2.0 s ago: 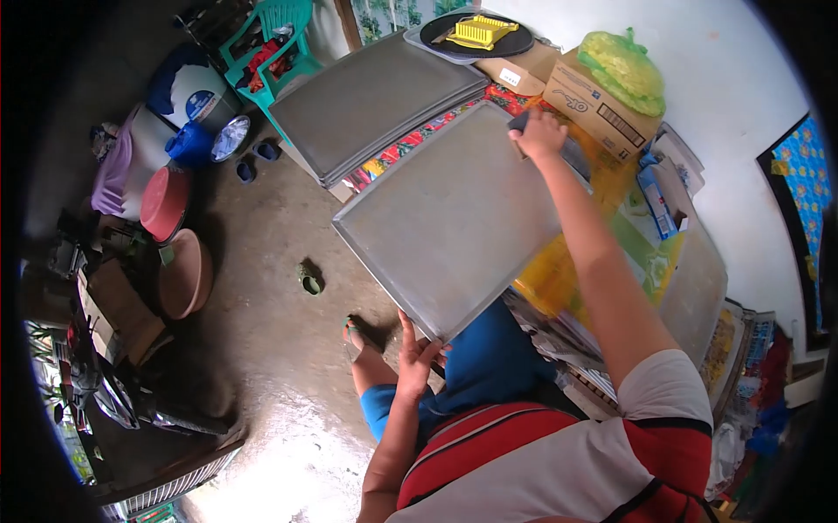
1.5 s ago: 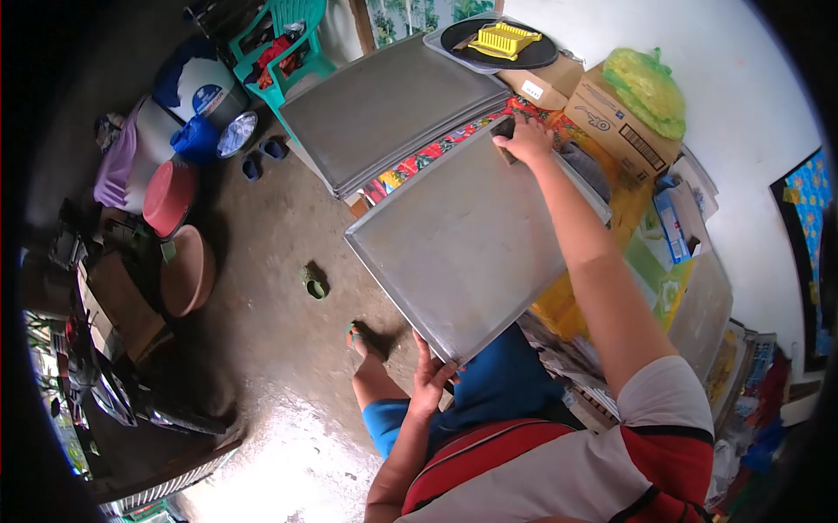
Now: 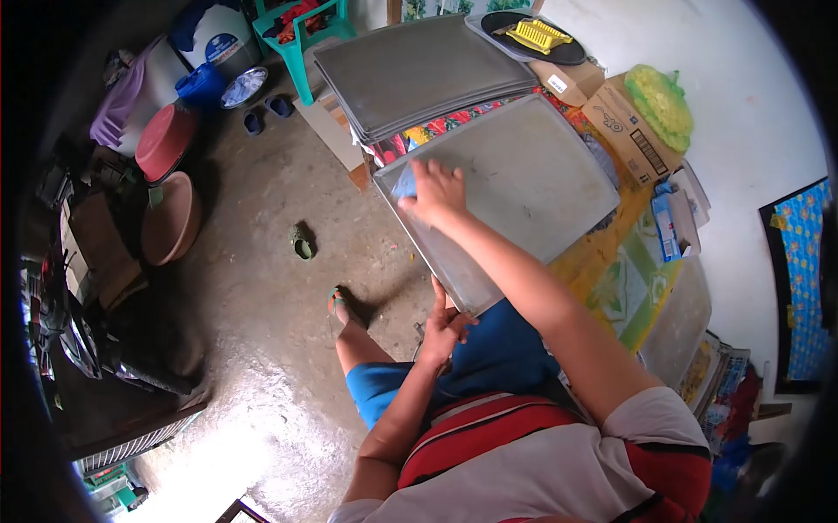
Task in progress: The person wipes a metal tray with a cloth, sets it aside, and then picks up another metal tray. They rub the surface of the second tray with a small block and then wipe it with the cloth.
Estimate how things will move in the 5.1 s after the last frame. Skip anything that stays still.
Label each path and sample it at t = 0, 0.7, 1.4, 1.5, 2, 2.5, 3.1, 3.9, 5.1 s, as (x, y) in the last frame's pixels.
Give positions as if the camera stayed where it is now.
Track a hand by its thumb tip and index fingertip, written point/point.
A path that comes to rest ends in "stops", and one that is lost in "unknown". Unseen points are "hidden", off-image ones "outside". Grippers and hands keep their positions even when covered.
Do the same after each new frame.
small dark flat block: (407, 184) (444, 174) (396, 228) (417, 218) (561, 173) (520, 203) (544, 194) (459, 249) (549, 143)
right hand: (410, 194)/(427, 162) (427, 195)/(446, 157) (395, 245)/(403, 201) (421, 230)/(433, 188) (552, 184)/(573, 156) (515, 222)/(531, 185) (526, 207)/(550, 178) (455, 266)/(466, 221) (536, 147)/(555, 134)

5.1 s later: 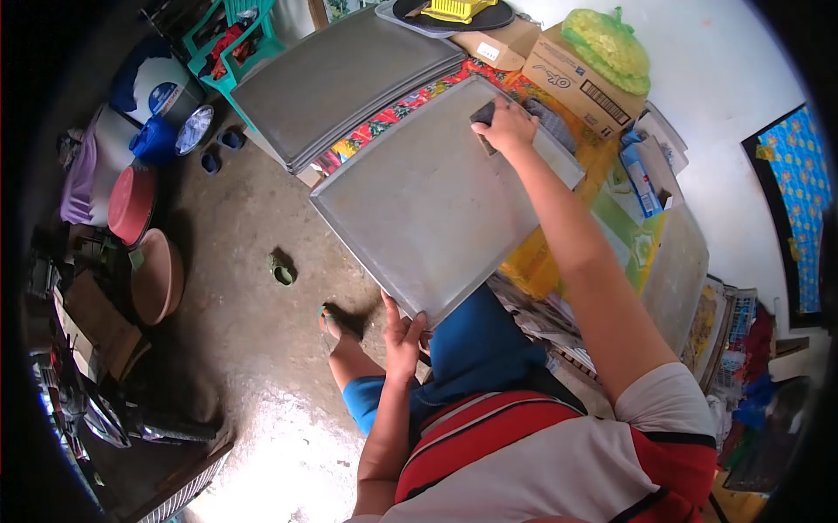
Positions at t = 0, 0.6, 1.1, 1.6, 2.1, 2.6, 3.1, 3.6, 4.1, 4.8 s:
small dark flat block: (484, 120) (407, 155) (385, 142) (352, 198) (505, 100) (423, 132) (465, 156) (553, 144) (560, 168) (482, 199)
left hand: (422, 316)/(382, 291) (421, 317)/(382, 292) (421, 317)/(381, 292) (426, 317)/(385, 293) (425, 319)/(383, 294) (422, 319)/(380, 294) (424, 319)/(381, 294) (424, 321)/(383, 293) (424, 323)/(386, 292) (427, 329)/(407, 299)
right hand: (471, 128)/(489, 108) (401, 171)/(415, 135) (381, 161)/(387, 120) (353, 218)/(352, 171) (494, 106)/(519, 90) (419, 148)/(429, 112) (463, 176)/(477, 141) (541, 152)/(567, 131) (549, 172)/(578, 150) (471, 213)/(496, 181)

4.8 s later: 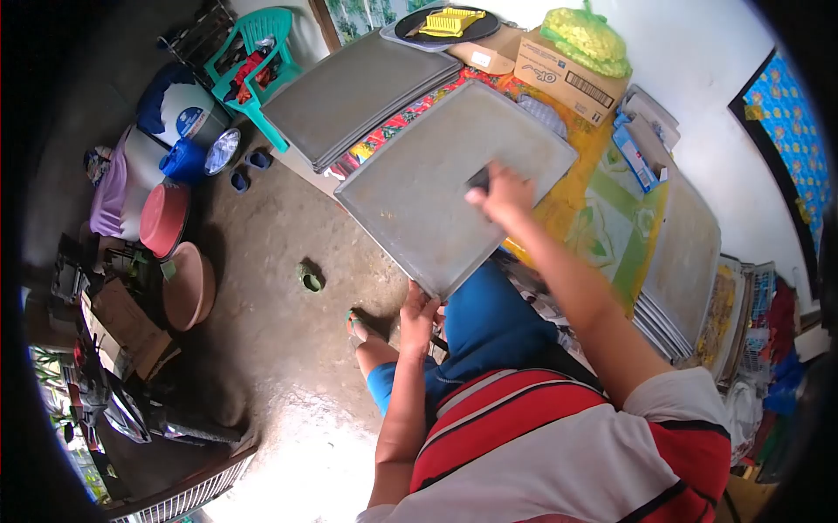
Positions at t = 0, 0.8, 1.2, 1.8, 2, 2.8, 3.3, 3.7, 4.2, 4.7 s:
small dark flat block: (481, 182) (409, 215) (372, 233) (368, 221) (377, 228) (325, 243) (532, 153) (595, 188) stops
gray cloth: (543, 114) (543, 114) (543, 114) (543, 114) (543, 114) (543, 114) (543, 114) (543, 114) (536, 124) (511, 129)
left hand: (437, 298)/(419, 274) (437, 299)/(418, 277) (435, 300)/(414, 277) (434, 300)/(422, 278) (431, 303)/(420, 283) (420, 305)/(412, 288) (415, 284)/(407, 273) (403, 273)/(398, 258) (378, 294)/(360, 270) (402, 281)/(375, 261)
right hand: (472, 194)/(492, 165) (327, 258)/(308, 253) (390, 256)/(390, 254) (366, 210)/(370, 200) (376, 214)/(382, 207) (339, 240)/(326, 235) (549, 150)/(555, 139) (605, 179)/(622, 173) (533, 107)/(537, 91) (500, 99)/(509, 83)

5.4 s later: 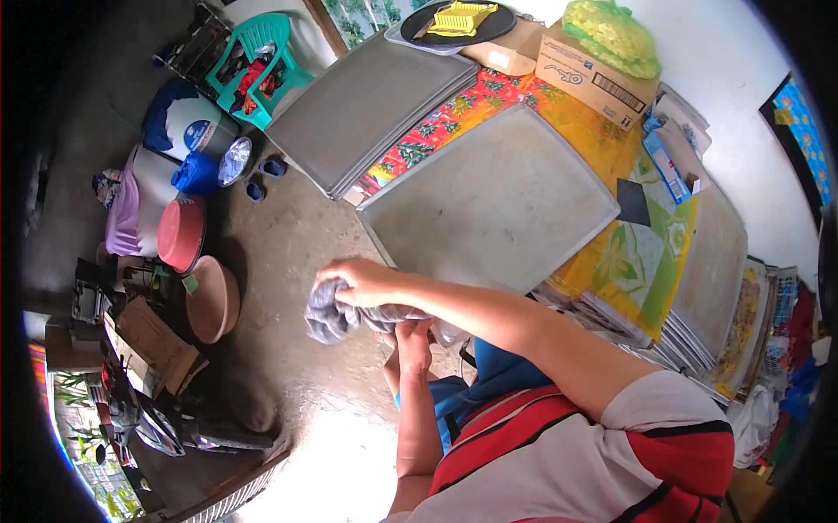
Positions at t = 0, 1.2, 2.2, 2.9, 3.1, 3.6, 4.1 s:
metal baking tray: (487, 212) (473, 226) (480, 220) (482, 217) (486, 210) (489, 217) (484, 221)
gray cloth: (351, 311) (517, 152) (483, 163) (414, 218) (375, 273) (440, 207) (538, 147)
left hand: (428, 316)/(429, 314) (421, 296)/(405, 284) (421, 294)/(404, 281) (422, 295)/(401, 282) (425, 298)/(425, 295) (425, 295)/(403, 281) (422, 295)/(415, 283)
right hand: (338, 293)/(318, 284) (504, 127)/(513, 116) (450, 159)/(454, 127) (377, 205)/(384, 180) (344, 284)/(333, 278) (425, 182)/(416, 171) (536, 123)/(535, 116)

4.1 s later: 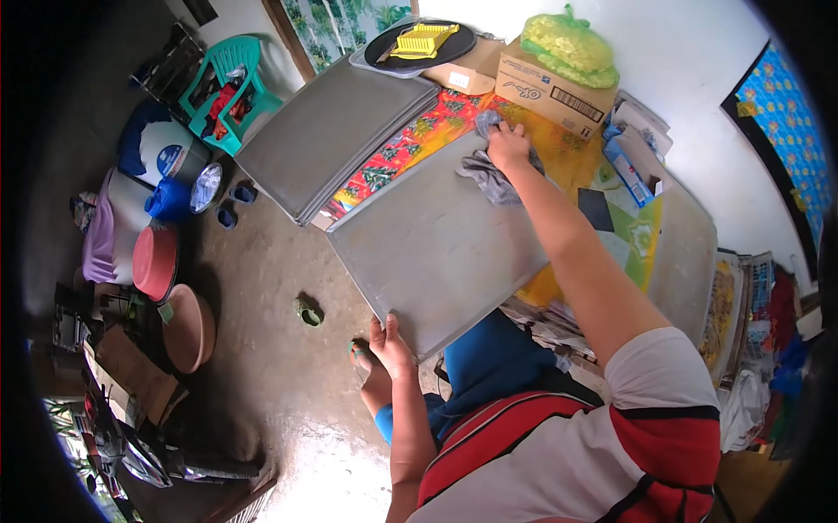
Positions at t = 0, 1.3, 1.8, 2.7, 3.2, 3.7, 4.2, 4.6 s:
metal baking tray: (445, 239) (463, 238) (463, 238) (455, 229) (449, 229) (455, 224) stops
gray cloth: (498, 163) (404, 309) (457, 267) (510, 248) (540, 212) (527, 226) stops
left hand: (390, 316)/(384, 304) (343, 328)/(342, 305) (442, 354)/(421, 311) (412, 331)/(382, 310) stops
right hand: (496, 140)/(494, 133) (400, 254)/(398, 230) (446, 215)/(451, 199) (515, 243)/(522, 230) (532, 181)/(544, 169) (518, 214)/(527, 192) (520, 203)/(544, 187) (538, 196)/(550, 173)

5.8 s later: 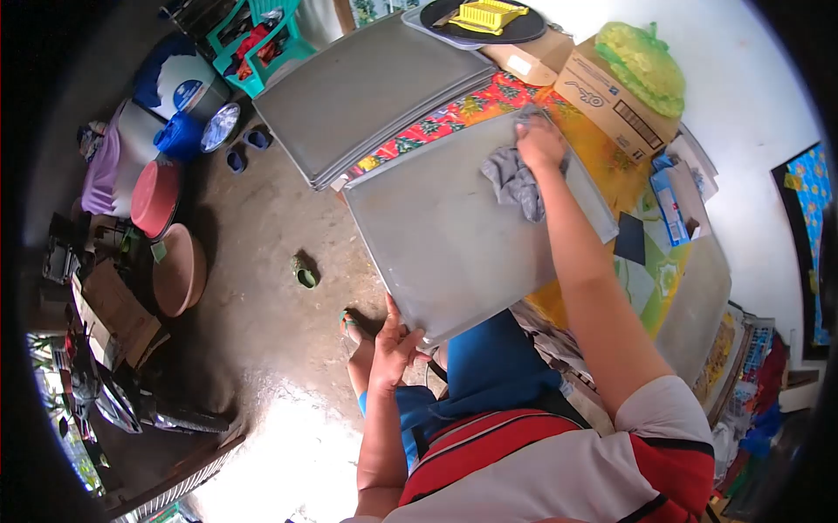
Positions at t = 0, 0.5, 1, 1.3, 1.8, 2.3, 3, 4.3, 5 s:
metal baking tray: (469, 225) (474, 221) (484, 236) (484, 236) (486, 231) (484, 225) (489, 220) (500, 234) (516, 231)
gray cloth: (520, 167) (381, 280) (338, 319) (360, 234) (400, 255) (392, 211) (423, 317) (555, 232) (342, 333)
left hand: (420, 334)/(391, 296) (431, 328)/(421, 306) (334, 332)/(350, 301) (435, 365)/(409, 323) (368, 323)/(419, 301) (430, 338)/(422, 305) (376, 292)/(422, 287) (390, 329)/(394, 309) (336, 341)/(350, 297)
right hand: (519, 127)/(531, 120) (323, 256)/(322, 250) (330, 342)/(325, 302) (359, 221)/(365, 193) (403, 283)/(389, 260) (379, 226)/(369, 207) (429, 346)/(420, 330) (536, 254)/(555, 231) (328, 354)/(319, 319)

